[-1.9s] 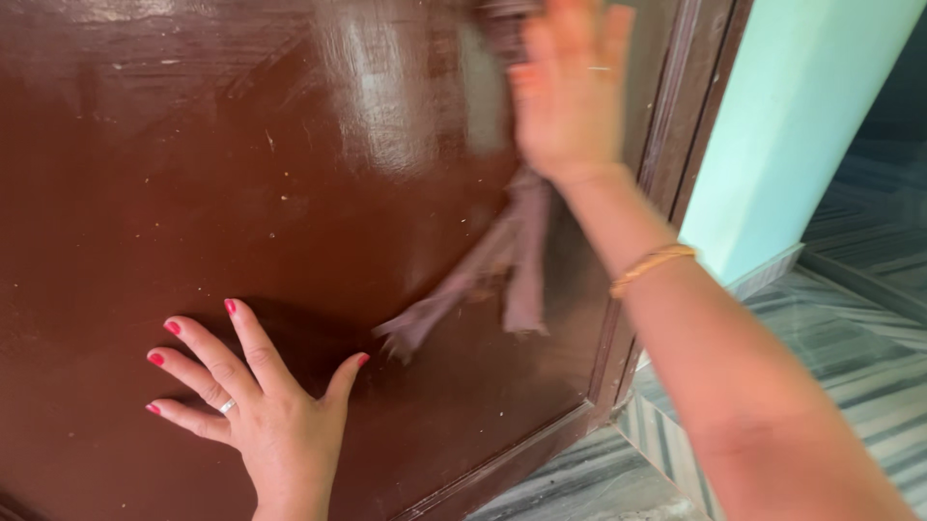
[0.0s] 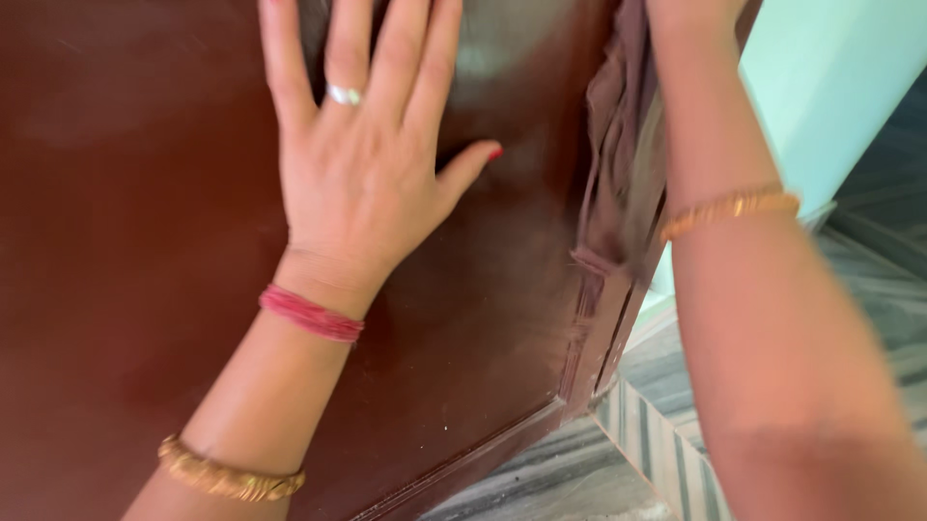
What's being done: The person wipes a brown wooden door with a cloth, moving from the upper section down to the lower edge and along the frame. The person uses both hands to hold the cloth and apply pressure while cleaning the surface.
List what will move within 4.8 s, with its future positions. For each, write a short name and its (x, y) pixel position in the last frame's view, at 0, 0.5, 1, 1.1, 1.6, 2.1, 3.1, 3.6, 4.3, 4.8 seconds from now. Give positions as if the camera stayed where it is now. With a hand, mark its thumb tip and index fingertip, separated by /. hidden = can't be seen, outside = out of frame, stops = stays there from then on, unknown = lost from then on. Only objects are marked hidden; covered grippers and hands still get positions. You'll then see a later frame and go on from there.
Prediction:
mauve-brown cleaning cloth: hidden (610, 307) (612, 283) (641, 172) (625, 322) (623, 271) (707, 197) (646, 295) (599, 387) (590, 403)
left hand: (474, 145)/(424, 6) (450, 121)/(383, 93) (463, 116)/(424, 57) (524, 189)/(555, 132) (565, 256)/(597, 191) (570, 252)/(599, 190) (570, 235)/(607, 182) (568, 228)/(599, 180) (572, 226)/(603, 180) (572, 233)/(604, 185)

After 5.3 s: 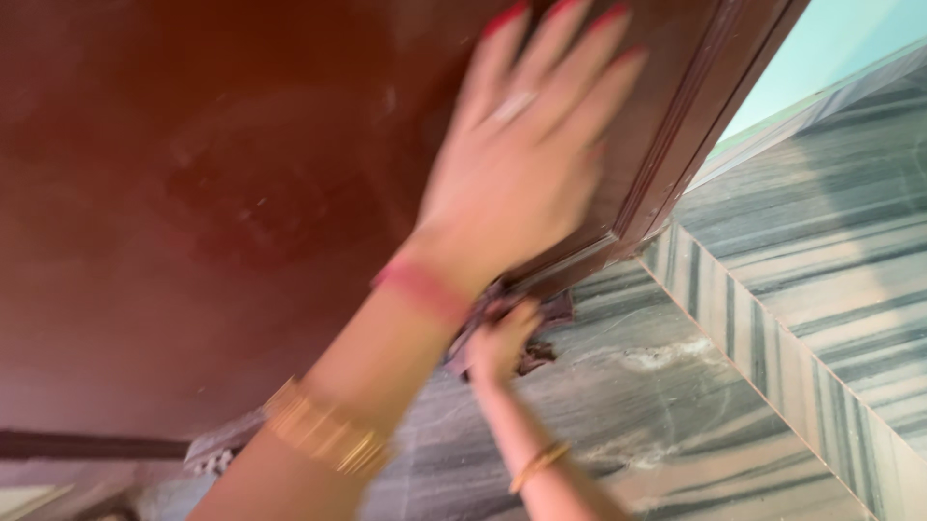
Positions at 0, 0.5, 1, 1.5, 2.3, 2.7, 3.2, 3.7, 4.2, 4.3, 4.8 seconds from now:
mauve-brown cleaning cloth: (510, 321) (488, 331) (255, 489) (241, 503) (168, 492) (322, 419) (194, 462) (347, 407) (159, 468) (177, 470) (586, 288)
left hand: (573, 156)/(607, 68) (192, 413)/(126, 335) outside/(131, 473) (221, 519)/(242, 494) (67, 515)/(96, 488) (69, 512)/(99, 484) outside/(84, 483) (43, 505)/(104, 474) (90, 492)/(100, 478) (137, 468)/(135, 463) (234, 393)/(210, 427)
right hand: (495, 301)/(518, 292) (437, 342)/(463, 308) (259, 460)/(266, 434) outside/(271, 463) outside/(147, 500) (330, 417)/(325, 404) (197, 479)/(192, 460) (342, 387)/(351, 379) outside/(122, 506) (160, 505)/(158, 489) (601, 260)/(596, 255)

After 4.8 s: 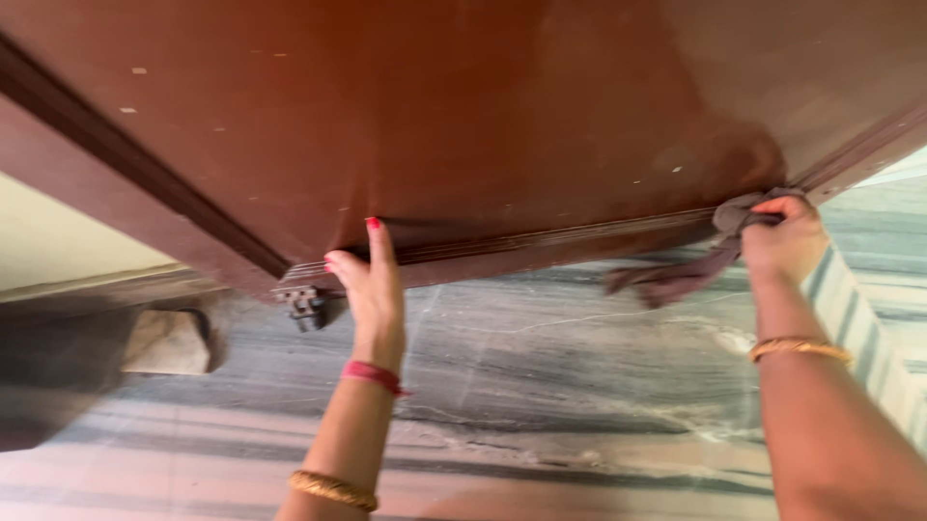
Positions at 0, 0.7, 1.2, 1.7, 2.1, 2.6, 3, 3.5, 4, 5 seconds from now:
mauve-brown cleaning cloth: (717, 246) (608, 226) (407, 248) outside (641, 196) outside (749, 127) (701, 185) outside (422, 127)
left hand: (375, 224)/(330, 252) (321, 221)/(320, 231) (289, 183)/(305, 217) (314, 168)/(308, 221) (332, 175)/(314, 239) (382, 129)/(348, 180) (399, 125)/(344, 194) (402, 126)/(332, 196) (412, 129)/(332, 197) (238, 214)/(301, 215)
right hand: (747, 223)/(745, 216) (629, 222)/(668, 203) (411, 215)/(451, 186) outside (605, 178)/(649, 187) outside (683, 117)/(749, 116) (658, 154)/(707, 136) outside (383, 174)/(352, 154)

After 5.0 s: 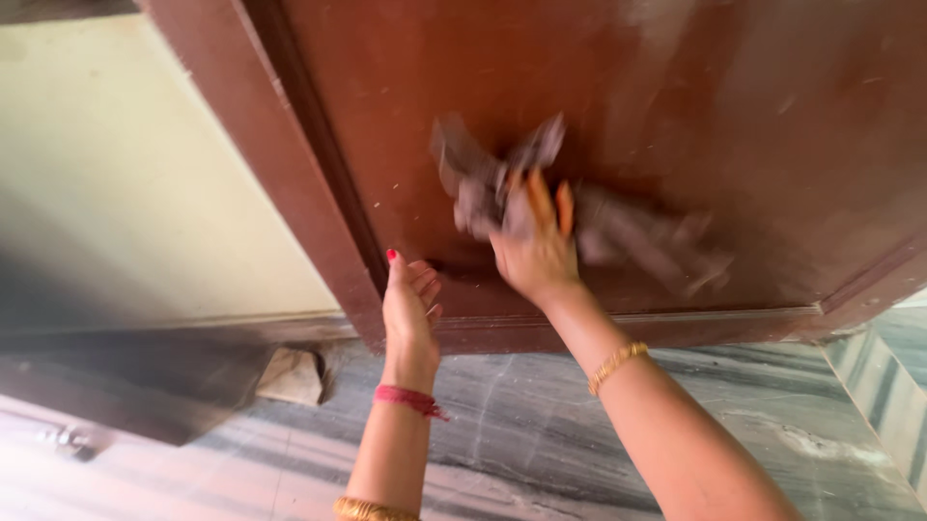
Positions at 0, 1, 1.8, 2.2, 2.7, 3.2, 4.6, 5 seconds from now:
mauve-brown cleaning cloth: (536, 203) (413, 328) (324, 129) (347, 156) (414, 302) (530, 334) (765, 336) (720, 318)
left hand: (394, 256)/(427, 261) (392, 289)/(405, 261) (309, 260)/(306, 238) (303, 257)/(307, 233) (287, 259)/(306, 247) (301, 261)/(309, 243) (570, 329)/(533, 296) (557, 335)/(536, 305)
right hand: (501, 234)/(482, 219) (426, 327)/(436, 271) (326, 111)/(266, 61) (326, 168)/(285, 117) (414, 320)/(380, 299) (558, 340)/(518, 327) (827, 302)/(849, 294) (689, 303)/(706, 286)

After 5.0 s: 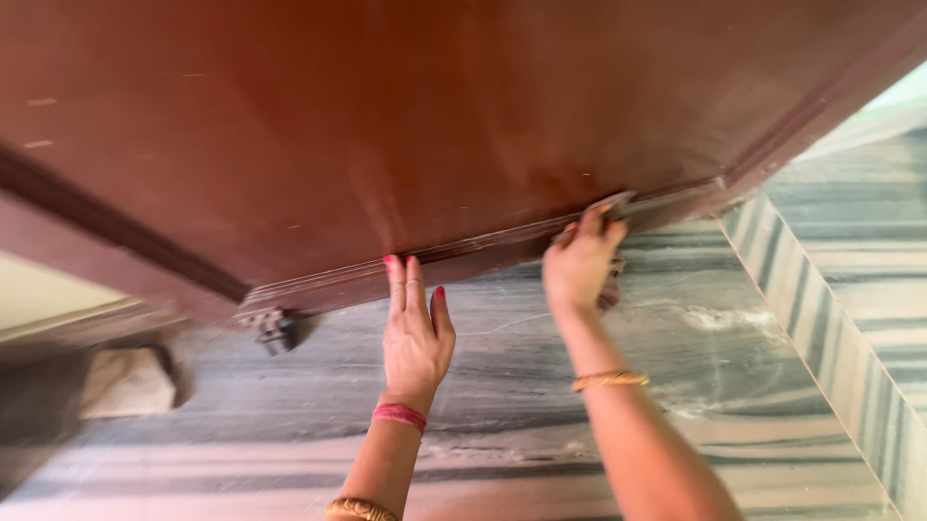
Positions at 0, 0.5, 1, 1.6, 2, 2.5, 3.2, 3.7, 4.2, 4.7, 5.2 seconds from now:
mauve-brown cleaning cloth: (605, 239) (321, 314) (252, 350) (148, 306) (251, 331) (152, 289) (131, 286) (30, 248) (38, 263) (37, 276) (44, 254)
left hand: (434, 293)/(408, 261) (281, 351)/(280, 323) (210, 344)/(207, 338) (129, 295)/(111, 295) (230, 324)/(215, 326) (151, 289)/(123, 291) (128, 290)/(89, 287) (62, 263)/(13, 253) (32, 247)/outside (33, 240)/outside outside
right hand: (575, 228)/(589, 206) (301, 324)/(318, 290) (364, 304)/(356, 267) (337, 314)/(310, 282) (339, 334)/(313, 283) (339, 345)/(314, 286) (339, 348)/(313, 287) (336, 350)/(310, 288) (340, 352)/(316, 288) (347, 359)/(324, 290) outside

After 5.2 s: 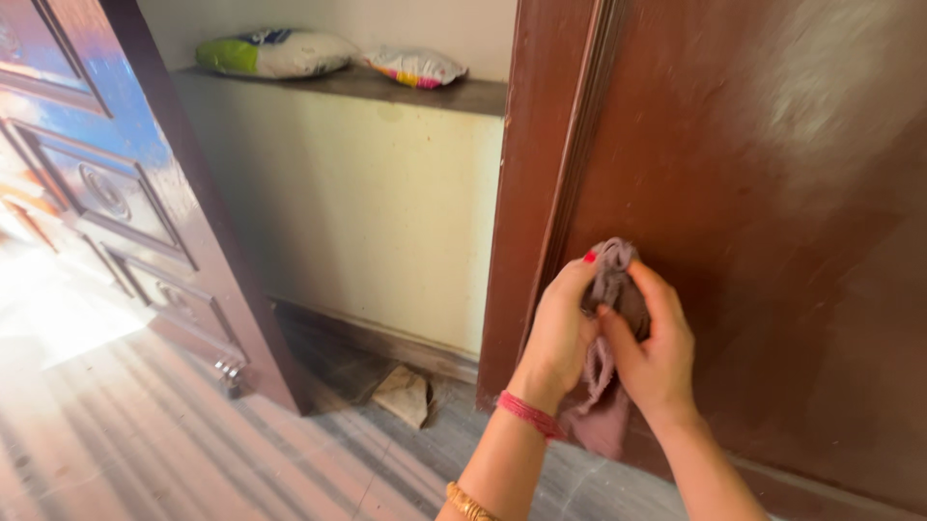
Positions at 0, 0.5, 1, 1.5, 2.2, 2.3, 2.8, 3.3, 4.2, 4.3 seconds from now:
mauve-brown cleaning cloth: (608, 326) (602, 138) (561, 193) (577, 195) (564, 395) (596, 422) outside (744, 484) outside outside
left hand: (587, 271)/(599, 264) (568, 265)/(540, 202) (565, 275)/(542, 211) (555, 283)/(544, 231) (560, 371)/(534, 338) (570, 382)/(542, 345) (601, 397)/(574, 358) (624, 403)/(593, 381) (648, 407)/(626, 384) (648, 408)/(625, 379)
right hand: (608, 311)/(631, 262) (568, 49)/outside (543, 205)/(525, 183) (583, 91)/(557, 65) (560, 433)/(541, 397) (601, 444)/(579, 412) outside/(892, 516) (767, 468)/(773, 462) outside outside

